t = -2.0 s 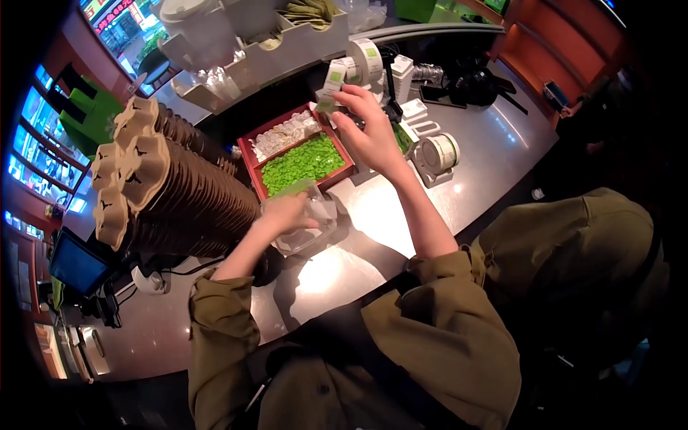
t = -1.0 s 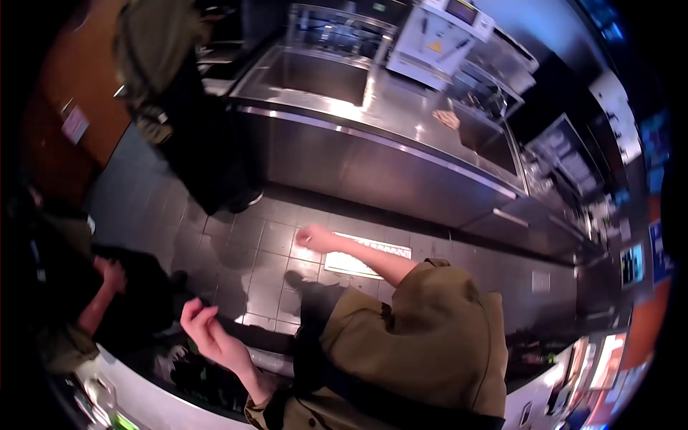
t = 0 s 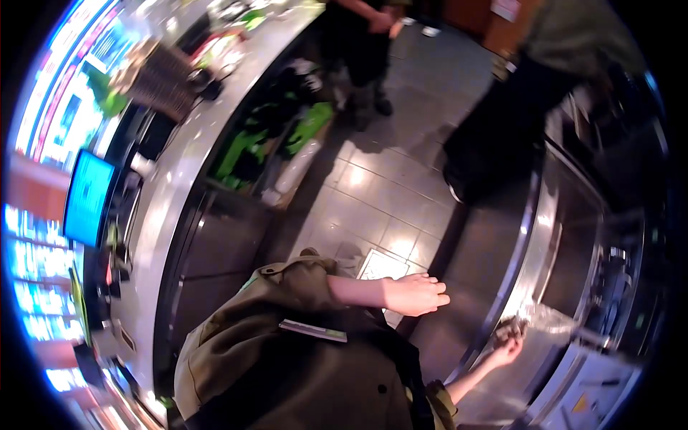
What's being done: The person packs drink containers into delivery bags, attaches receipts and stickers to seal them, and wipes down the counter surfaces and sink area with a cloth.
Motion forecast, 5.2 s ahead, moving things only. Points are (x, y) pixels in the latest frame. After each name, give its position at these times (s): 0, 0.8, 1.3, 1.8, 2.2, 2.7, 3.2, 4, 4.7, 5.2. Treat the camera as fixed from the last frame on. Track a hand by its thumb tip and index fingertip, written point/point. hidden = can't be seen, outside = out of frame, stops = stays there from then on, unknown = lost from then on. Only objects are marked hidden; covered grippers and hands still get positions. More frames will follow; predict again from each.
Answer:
tan cleaning cloth: (510, 329) (174, 118) (150, 133) (161, 120) (141, 209) (204, 118) (302, 223) (492, 386) stops
left hand: (430, 309)/(440, 300) (161, 196)/(164, 194) (154, 178)/(157, 175) (135, 194)/(137, 191) (136, 255)/(137, 252) (143, 239)/(145, 237) (220, 222)/(223, 221) (373, 393)/(372, 392) outside (483, 426)/(491, 422)
right hand: (511, 338)/(517, 333) (198, 126)/(206, 109) (177, 165)/(175, 159) (184, 128)/(186, 118) (153, 223)/(151, 217) (214, 123)/(210, 117) (354, 287)/(356, 288) (417, 427)/outside outside outside

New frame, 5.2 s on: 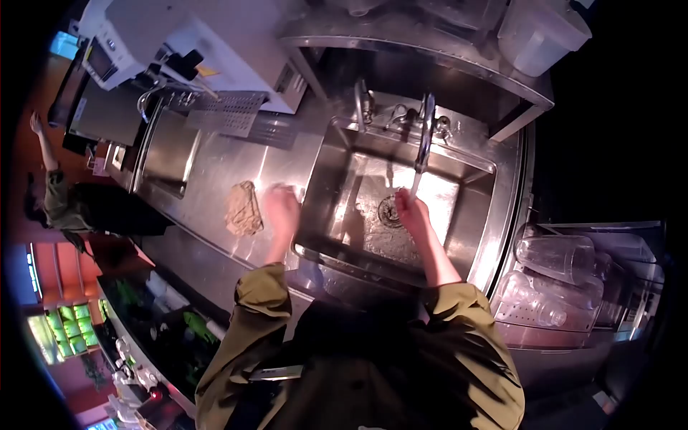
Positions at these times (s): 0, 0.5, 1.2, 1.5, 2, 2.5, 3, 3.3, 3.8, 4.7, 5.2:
tan cleaning cloth: (243, 209) (345, 268) (581, 322) (594, 298) (567, 307) (531, 312) (462, 273) (410, 225) (410, 218) (401, 212) (425, 199)
clear plastic shaker lid: (550, 313) (550, 313) (553, 309) (575, 301) (599, 292) (595, 294) (595, 294) hidden hidden hidden hidden
clear plastic shaker lid: (516, 292) (516, 292) (516, 292) (516, 292) (516, 292) (537, 298) (522, 319) hidden hidden hidden hidden
left hand: (292, 195)/(286, 186) (347, 271)/(346, 254) (561, 330)/(571, 308) (581, 320)/(591, 299) (596, 311)/(607, 295) (553, 310)/(548, 301) (553, 333)/(562, 310) (390, 223)/(390, 219) (401, 209)/(400, 205) (412, 220)/(416, 217) (382, 240)/(387, 232)
right hand: (406, 192)/(400, 191) (378, 275)/(381, 249) (586, 311)/(591, 319) (587, 310)/(585, 304) (561, 314)/(572, 306) (515, 324)/(531, 309) (458, 297)/(461, 280) (406, 218)/(397, 221) (417, 211)/(421, 205) (422, 207)/(401, 197) (427, 177)/(424, 188)

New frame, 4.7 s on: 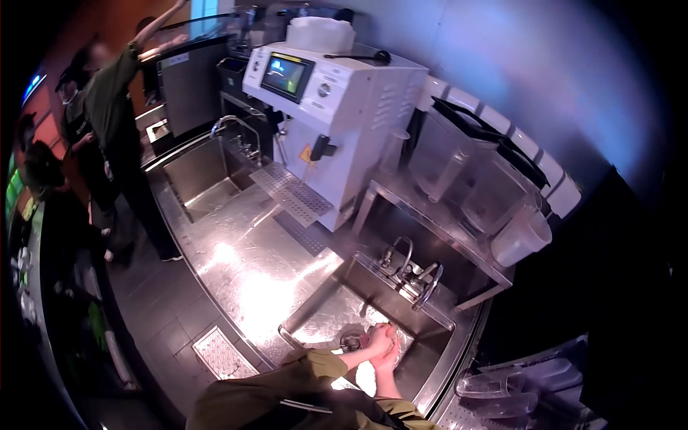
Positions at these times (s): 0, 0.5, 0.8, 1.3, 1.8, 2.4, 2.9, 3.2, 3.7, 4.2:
tan cleaning cloth: (385, 335) (399, 335) (382, 341) (348, 352) (278, 292) (258, 285) (236, 283) hidden hidden hidden
left hand: (401, 339)/(403, 338) (364, 351)/(369, 346) (357, 357)/(360, 356) (345, 351)/(348, 344) (216, 359)/(205, 348) (218, 424)/(218, 423) (184, 406)/(189, 410) (153, 370)/(159, 378) (105, 291)/(109, 301) (83, 250)/(86, 257)
right hand: (399, 338)/(386, 327) (409, 319)/(403, 326) (374, 334)/(371, 340) (364, 351)/(361, 346) (295, 319)/(300, 304) (251, 288)/(258, 285) (165, 320)/(172, 317) (170, 310)/(180, 310) (145, 248)/(150, 251) (100, 219)/(100, 221)

